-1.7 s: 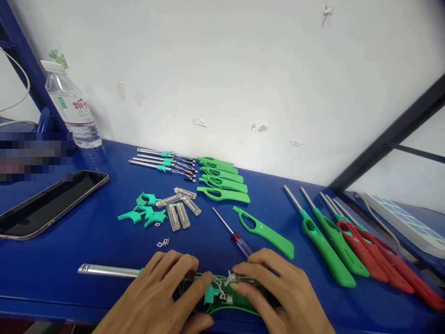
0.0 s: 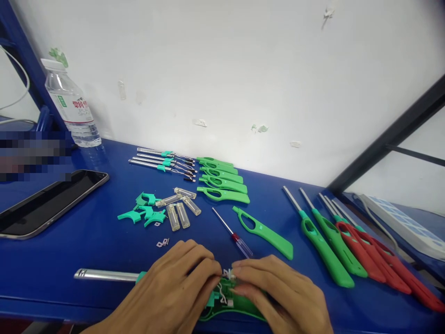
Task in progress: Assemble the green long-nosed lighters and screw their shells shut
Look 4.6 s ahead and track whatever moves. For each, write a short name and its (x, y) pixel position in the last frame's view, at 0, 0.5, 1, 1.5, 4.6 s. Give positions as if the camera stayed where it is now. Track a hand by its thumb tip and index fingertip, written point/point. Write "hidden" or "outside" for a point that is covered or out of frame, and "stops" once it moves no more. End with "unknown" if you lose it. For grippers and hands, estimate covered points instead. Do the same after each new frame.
green long-nosed lighter: (205, 293) (205, 294) (205, 294) (204, 295) (191, 290)
left hand: (209, 270)/(219, 282) (209, 270)/(221, 285) (207, 277)/(220, 286) (213, 285)/(220, 290) unknown
right hand: (240, 286)/(234, 279) (240, 286)/(234, 283) (240, 283)/(230, 283) (238, 291)/(232, 289) (237, 284)/(226, 283)

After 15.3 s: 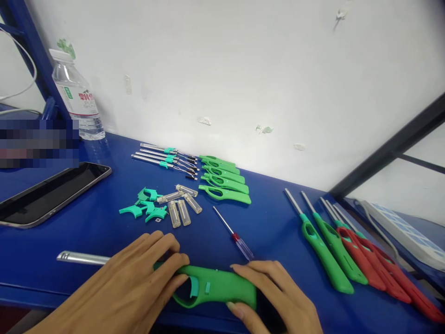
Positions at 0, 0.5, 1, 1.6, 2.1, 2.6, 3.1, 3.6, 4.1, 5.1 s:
green long-nosed lighter: (182, 281) (177, 279) (172, 277) (172, 277) (172, 277) (172, 277) (172, 277) (164, 276) (164, 270) (167, 268)
small screwdriver with red and clear handle: (234, 236) (234, 236) (234, 236) (244, 246) (259, 238) (270, 258) (279, 270) (301, 273) (311, 276) (309, 274)
tiny metal screw: hidden (168, 238) (168, 238) hidden hidden (177, 238) (191, 245) (234, 275) stops

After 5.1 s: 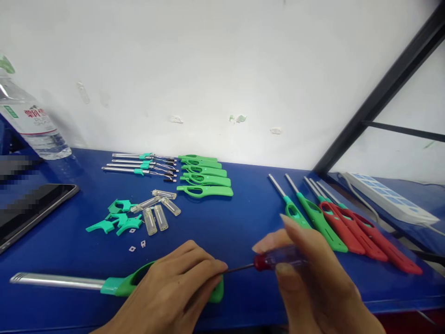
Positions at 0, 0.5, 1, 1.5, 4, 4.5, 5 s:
green long-nosed lighter: (137, 281) (139, 279) (138, 279) (138, 278) hidden hidden (127, 290)
small screwdriver with red and clear handle: (259, 263) (255, 259) (247, 256) (249, 257) (222, 270) (227, 271) (218, 265)
right hand: (272, 250)/(272, 218) (259, 243)/(265, 206) (246, 252)/(250, 211) (252, 251)/(255, 212) (217, 263)/(203, 248) (219, 269)/(212, 248) (225, 265)/(214, 229)

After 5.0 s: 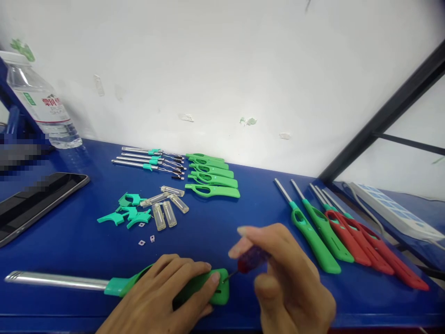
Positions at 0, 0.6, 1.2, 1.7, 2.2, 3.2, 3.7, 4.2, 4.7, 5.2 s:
small screwdriver with red and clear handle: (243, 264) (238, 269) (242, 266) (240, 266) (245, 271) (242, 269) (243, 272) (243, 276) stops
left hand: (204, 296)/(221, 282) (200, 301)/(221, 284) (197, 293)/(221, 282) (195, 287)/(222, 280) (202, 300)/(221, 283) (201, 296)/(222, 277) (199, 298)/(221, 283) (202, 310)/(223, 283) stops
right hand: (248, 266)/(241, 229) (233, 269)/(241, 248) (244, 264)/(235, 246) (248, 265)/(244, 239) (232, 274)/(243, 248) (229, 278)/(240, 257) (233, 271)/(243, 264) (226, 293)/(225, 292) (227, 308)/(226, 291) (223, 296)/(228, 284)

